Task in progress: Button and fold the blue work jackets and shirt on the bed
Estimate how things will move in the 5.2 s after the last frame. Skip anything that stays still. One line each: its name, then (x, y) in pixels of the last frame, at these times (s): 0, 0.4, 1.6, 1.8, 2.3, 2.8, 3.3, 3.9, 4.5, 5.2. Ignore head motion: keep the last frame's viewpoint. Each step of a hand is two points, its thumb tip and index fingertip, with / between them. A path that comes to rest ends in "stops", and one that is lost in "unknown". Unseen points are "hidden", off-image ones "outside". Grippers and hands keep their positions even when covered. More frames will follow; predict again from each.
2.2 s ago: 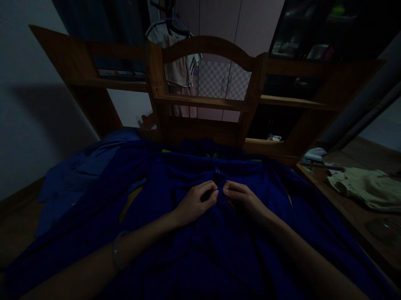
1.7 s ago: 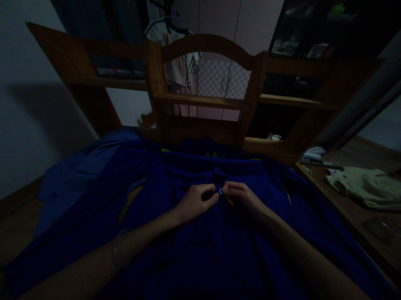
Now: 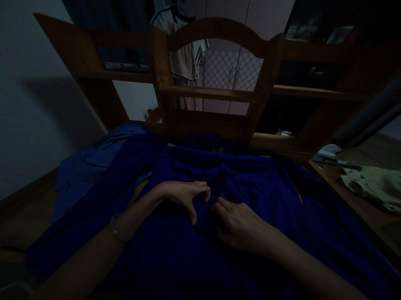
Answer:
dark blue work jacket: (213, 222) (212, 223) (216, 231) (215, 236) (218, 238) (218, 241) (220, 231) (219, 227) (218, 225) (215, 225)
left hand: (196, 225)/(208, 203) (193, 228)/(207, 205) (233, 228)/(241, 222) (236, 233)/(246, 221) (239, 237)/(241, 228) (241, 235)/(243, 228) (234, 217)/(230, 215) (234, 215)/(233, 211) (230, 205)/(226, 202) (229, 205)/(227, 200)
right hand: (223, 227)/(216, 215) (222, 221)/(221, 213) (251, 208)/(247, 200) (252, 206)/(247, 202) (254, 211)/(246, 202) (252, 222)/(245, 215) (247, 209)/(242, 204) (238, 200)/(236, 196) (236, 202)/(233, 201) (230, 202)/(231, 200)

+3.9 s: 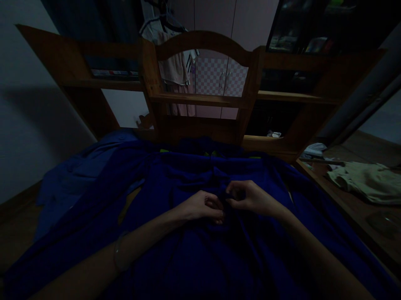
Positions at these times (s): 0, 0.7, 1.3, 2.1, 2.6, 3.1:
left hand: (226, 217)/(226, 213) (222, 208)/(219, 204) (221, 208)/(219, 203) (220, 208)/(218, 200) (221, 217)/(222, 203) (223, 203)/(222, 194)
right hand: (230, 202)/(228, 198) (228, 204)/(226, 203) (222, 204)/(224, 203) (223, 211)/(224, 206) (223, 216)/(225, 211) (226, 198)/(226, 203)

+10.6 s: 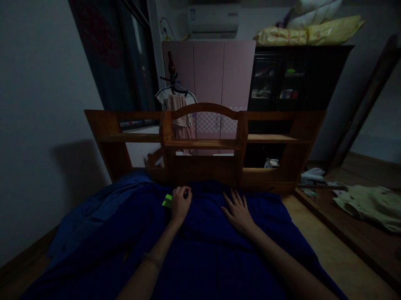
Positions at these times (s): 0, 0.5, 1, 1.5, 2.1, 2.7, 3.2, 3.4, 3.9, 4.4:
dark blue work jacket: (207, 245) (209, 249) (207, 251) (204, 255) (205, 258) (210, 258) (211, 261) (211, 262) (214, 264) (214, 264)
left hand: (191, 192)/(191, 190) (205, 204)/(201, 200) (171, 202)/(173, 194) (176, 200)/(167, 202) (161, 198)/(160, 199) (215, 210)/(212, 198) unknown
right hand: (224, 208)/(226, 193) (226, 208)/(226, 197) (226, 210)/(226, 198) (226, 210)/(226, 199) (217, 227)/(212, 208) (219, 219)/(216, 205) (249, 202)/(252, 190) (268, 192)/(266, 188) (278, 197)/(277, 195) (279, 190)/(279, 189)

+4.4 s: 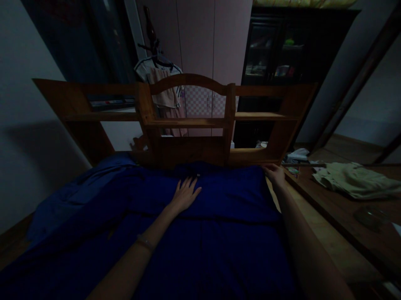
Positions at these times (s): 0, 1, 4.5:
dark blue work jacket: (200, 233) (196, 237) (199, 220)
right hand: (263, 166)/(263, 166) (285, 227)/(272, 217) unknown

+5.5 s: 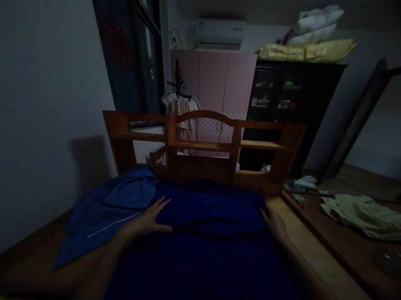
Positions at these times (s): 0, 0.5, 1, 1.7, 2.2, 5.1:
dark blue work jacket: (207, 243) (206, 249) (200, 250) (197, 243) (200, 243) (205, 263)
left hand: (168, 225)/(169, 199) (148, 222)/(155, 213) unknown

